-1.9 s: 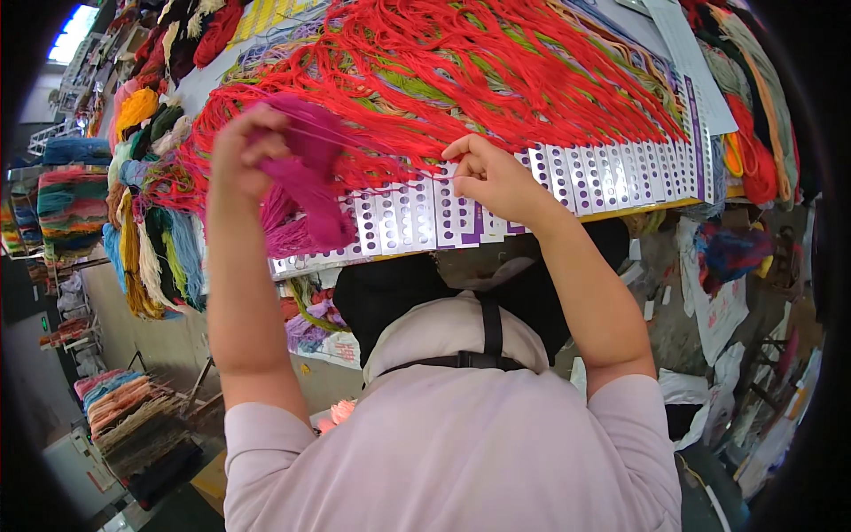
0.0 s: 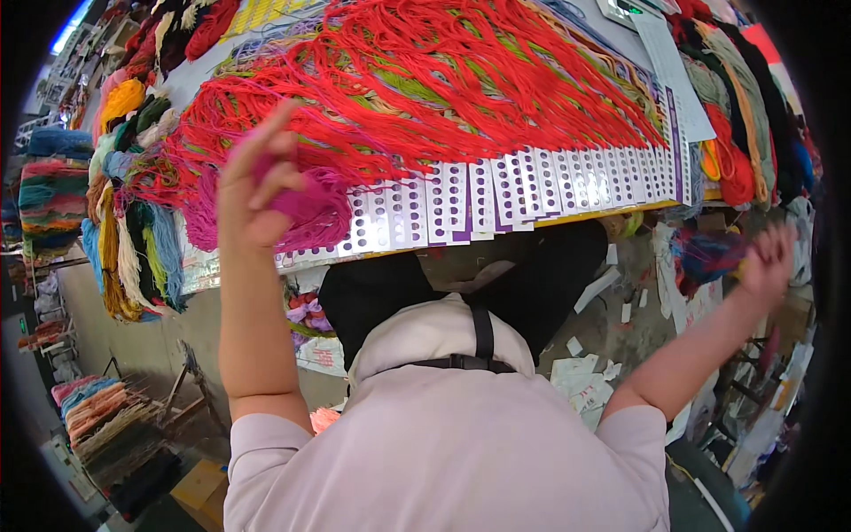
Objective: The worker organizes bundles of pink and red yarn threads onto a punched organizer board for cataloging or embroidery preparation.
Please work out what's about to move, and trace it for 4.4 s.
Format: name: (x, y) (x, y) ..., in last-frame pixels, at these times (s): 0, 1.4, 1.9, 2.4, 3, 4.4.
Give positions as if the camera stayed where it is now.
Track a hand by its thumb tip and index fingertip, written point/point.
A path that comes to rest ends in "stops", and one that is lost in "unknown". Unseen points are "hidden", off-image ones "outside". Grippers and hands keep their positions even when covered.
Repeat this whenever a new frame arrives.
magenta yarn skein: (286, 202) (306, 173) (328, 178) (303, 155) (312, 185) (327, 178)
left hand: (259, 132)/(290, 108) (391, 147)/(412, 144) (344, 114)/(337, 114) (331, 82)/(357, 75) (383, 126)/(435, 129) (442, 175)/(449, 170)
right hand: (779, 224)/(775, 244) (465, 167)/(454, 149) (464, 177)/(453, 152) (448, 162)/(446, 154) (423, 166)/(419, 167) (516, 158)/(507, 154)

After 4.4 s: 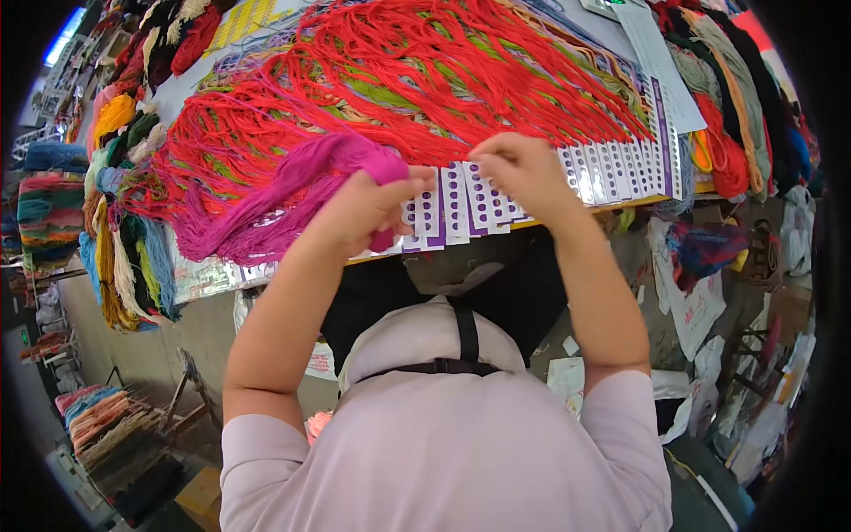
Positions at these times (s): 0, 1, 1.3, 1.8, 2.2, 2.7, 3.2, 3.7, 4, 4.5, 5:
magenta yarn skein: (306, 186) (318, 179) (316, 189) (272, 171) (303, 223) (257, 203) (326, 177) (331, 176) (321, 188) (333, 186) (286, 162)
white and purple punched card: hidden hidden hidden hidden hidden hidden (488, 198) (494, 192) (461, 200) (480, 199) (394, 157)
left hand: (418, 180)/(428, 174) (416, 158)/(438, 155) (431, 161)/(430, 166) (273, 85)/(271, 79) (429, 150)/(467, 143) (174, 123)/(187, 109) (466, 175)/(468, 177) (461, 164)/(457, 171) (401, 151)/(419, 145) (332, 111)/(333, 120) (301, 86)/(304, 68)
right hand: (496, 161)/(488, 157) (473, 167)/(461, 149) (473, 173)/(461, 151) (459, 170)/(458, 163) (439, 182)/(433, 177) (787, 245)/(787, 257) (490, 164)/(488, 145) (488, 164)/(483, 146) (473, 167)/(459, 146) (481, 173)/(467, 148) (488, 164)/(482, 150)

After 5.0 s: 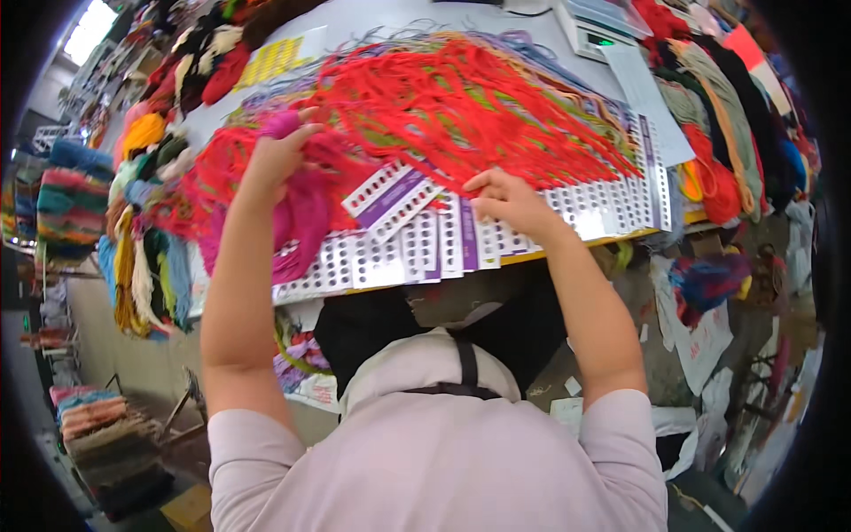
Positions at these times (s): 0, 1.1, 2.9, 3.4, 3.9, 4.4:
magenta yarn skein: (299, 199) (316, 218) (291, 179) (325, 192) (323, 191) (325, 172)
white and purple punched card: (392, 199) (447, 240) stops
left hand: (315, 133)/(318, 116) (426, 196)/(419, 189) (408, 178)/(415, 164) (444, 206)/(448, 192) (420, 185)/(415, 186) (330, 97)/(331, 104)
right hand: (475, 205)/(470, 193) (474, 207)/(473, 201) (440, 210)/(447, 195) (463, 199)/(462, 198) stops

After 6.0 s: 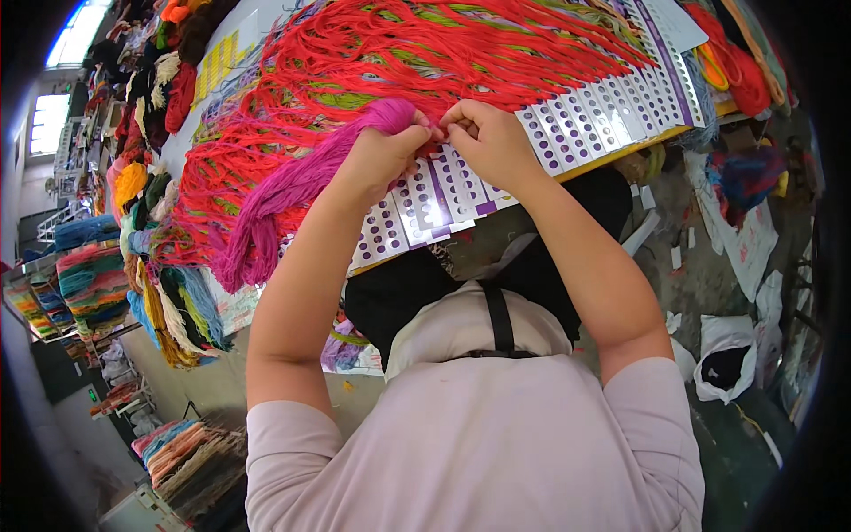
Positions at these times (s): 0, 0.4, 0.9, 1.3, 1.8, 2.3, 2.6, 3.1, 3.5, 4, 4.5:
magenta yarn skein: (299, 180) (315, 157) (247, 162) (264, 155) (268, 142) (245, 160) (228, 174) (288, 224) (286, 225) (266, 230) (313, 184)
left hand: (431, 129)/(431, 130) (327, 79)/(339, 73) (191, 79)/(189, 76) (368, 137)/(364, 121) (331, 110)/(339, 117) (169, 79)/(173, 75) (184, 93)/(207, 71) (367, 158)/(420, 138) (359, 156)/(414, 133) (296, 156)/(308, 170) (413, 150)/(425, 136)
right hand: (456, 128)/(453, 123) (453, 131)/(450, 128) (453, 131)/(450, 126) (456, 132)/(455, 127) (456, 133)/(453, 127) (453, 135)/(451, 131) (458, 118)/(453, 114) (396, 188)/(395, 188) (402, 186)/(403, 182) (576, 82)/(564, 79) (561, 88)/(551, 86)

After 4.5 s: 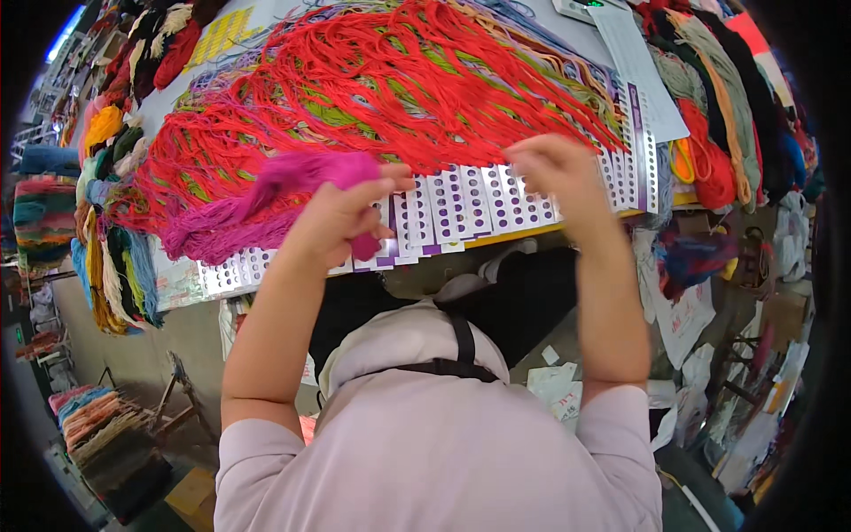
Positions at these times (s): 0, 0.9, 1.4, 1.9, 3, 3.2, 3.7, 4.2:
magenta yarn skein: (286, 186) (302, 188) (300, 186) (298, 187) (292, 192) (274, 173) (261, 164) (278, 177)
left hand: (386, 181)/(399, 169) (442, 186)/(441, 193) (443, 186)/(442, 189) (441, 183)/(440, 192) (400, 156)/(400, 157) (229, 98)/(235, 93) (265, 104)/(295, 93) (391, 225)/(404, 209)
right hand: (537, 160)/(529, 154) (454, 174)/(452, 161) (455, 173)/(452, 158) (453, 170)/(453, 157) (460, 183)/(453, 162) (453, 186)/(451, 165) (429, 231)/(418, 219) (430, 247)/(421, 229)

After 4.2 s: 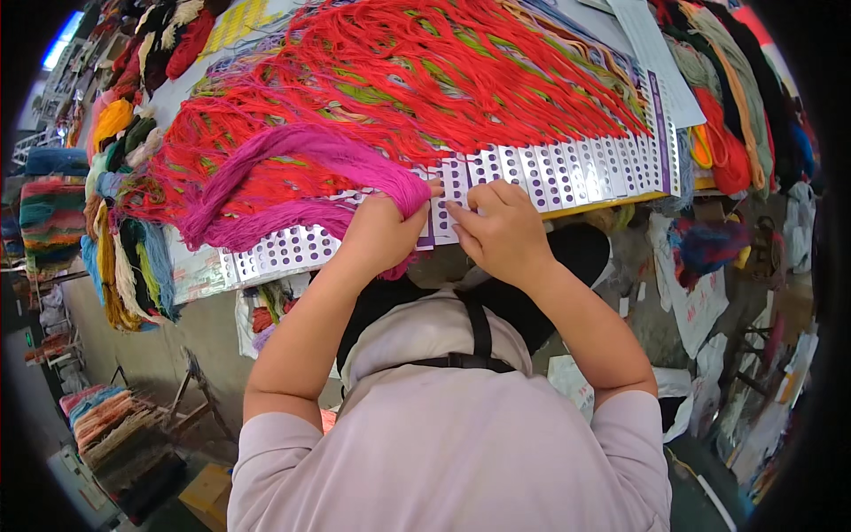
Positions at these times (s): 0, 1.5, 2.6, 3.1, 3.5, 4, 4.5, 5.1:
magenta yarn skein: (306, 160) (303, 174) (305, 166) (345, 179) (343, 168) (342, 172) (324, 155) (340, 182)
left hand: (424, 205)/(436, 189) (412, 188)/(431, 160) (369, 140)/(402, 125) (486, 177)/(488, 177) (483, 172)/(479, 178) (447, 139)/(467, 135) (294, 92)/(297, 88) (442, 125)/(479, 118)
right hand: (464, 227)/(455, 209) (437, 199)/(434, 204) (801, 168)/(797, 153) (515, 163)/(499, 136) (508, 161)/(494, 134) (511, 151)/(490, 119) (509, 157)/(486, 122) (459, 157)/(452, 156)

